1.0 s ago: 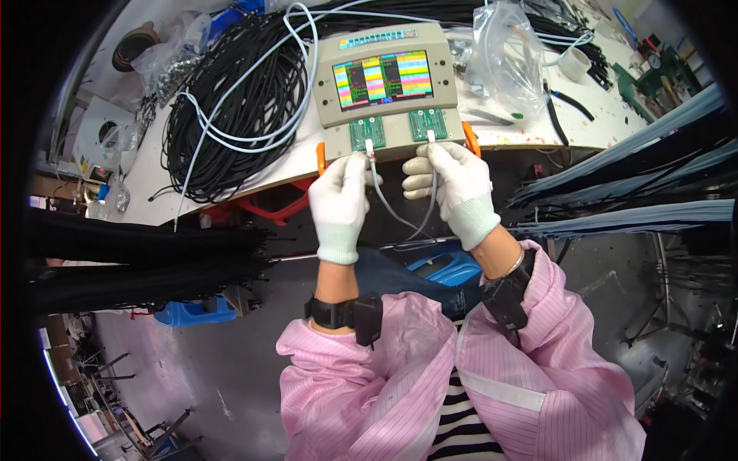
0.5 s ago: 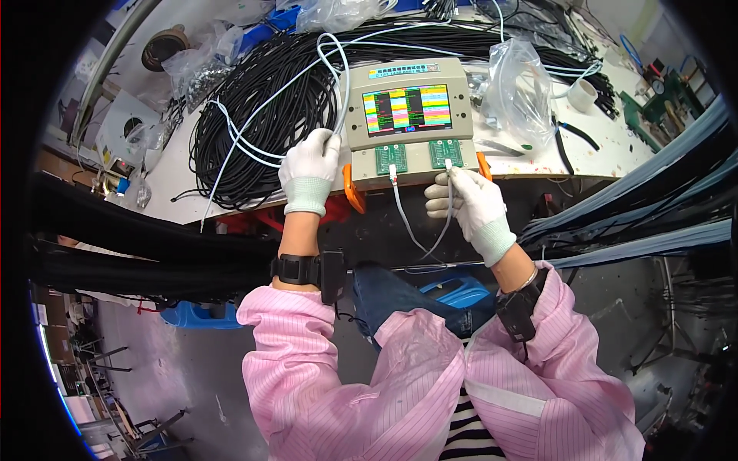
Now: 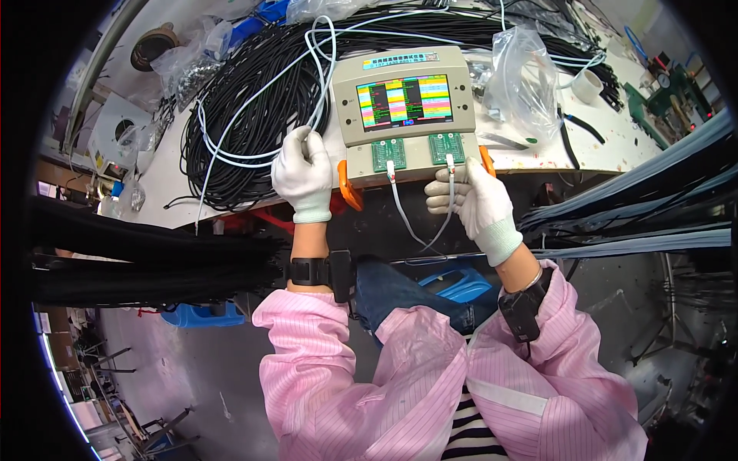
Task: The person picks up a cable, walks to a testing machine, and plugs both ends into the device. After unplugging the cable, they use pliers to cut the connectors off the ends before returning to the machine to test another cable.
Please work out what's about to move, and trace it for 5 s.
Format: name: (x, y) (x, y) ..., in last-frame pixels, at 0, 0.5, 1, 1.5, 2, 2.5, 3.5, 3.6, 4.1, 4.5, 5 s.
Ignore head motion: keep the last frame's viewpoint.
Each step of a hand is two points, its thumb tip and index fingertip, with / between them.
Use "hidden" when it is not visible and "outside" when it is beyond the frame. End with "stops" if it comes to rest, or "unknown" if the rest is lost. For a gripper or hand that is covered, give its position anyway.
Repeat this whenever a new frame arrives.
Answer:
short grey cable with white connectors: (424, 245) (423, 243) (423, 242) (424, 241) (427, 240) (426, 241) (471, 236) (475, 237) (486, 296) (488, 319) (470, 249)
left hand: (313, 133)/(307, 129) (314, 137)/(310, 134) (313, 137)/(310, 136) (312, 138)/(310, 137) (312, 139)/(309, 137) (298, 145)/(297, 141) (462, 223)/(460, 221) (470, 230)/(466, 225) (482, 260)/(482, 273) (474, 272)/(479, 295) (469, 249)/(478, 262)
right hand: (473, 157)/(441, 175) (480, 162)/(445, 177) (479, 161)/(444, 177) (478, 163)/(444, 178) (471, 158)/(437, 177) (450, 158)/(439, 178) (492, 189)/(467, 192) (496, 190)/(470, 192) (521, 208)/(485, 210) (512, 213)/(488, 222) (532, 181)/(522, 188)

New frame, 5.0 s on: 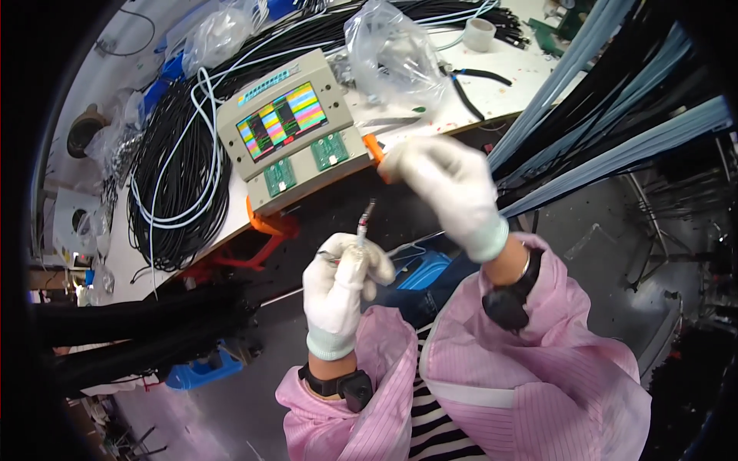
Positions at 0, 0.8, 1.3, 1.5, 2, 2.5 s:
short grey cable with white connectors: (359, 247) (361, 223) (386, 226) (390, 223) (400, 205) (419, 189)
cutting pliers with black and blue handles: (466, 82) (439, 216) (441, 225) (443, 222) (462, 136) (469, 111)
left hand: (355, 248)/(374, 256) (362, 226)/(362, 214) (386, 236)/(385, 211) (388, 229)/(385, 206) (419, 125)/(412, 117) (443, 91)/(425, 93)
right hand: (409, 154)/(404, 165) (464, 232)/(448, 198) (463, 255)/(430, 205) (464, 250)/(434, 207) (468, 159)/(455, 149) (473, 127)/(462, 128)

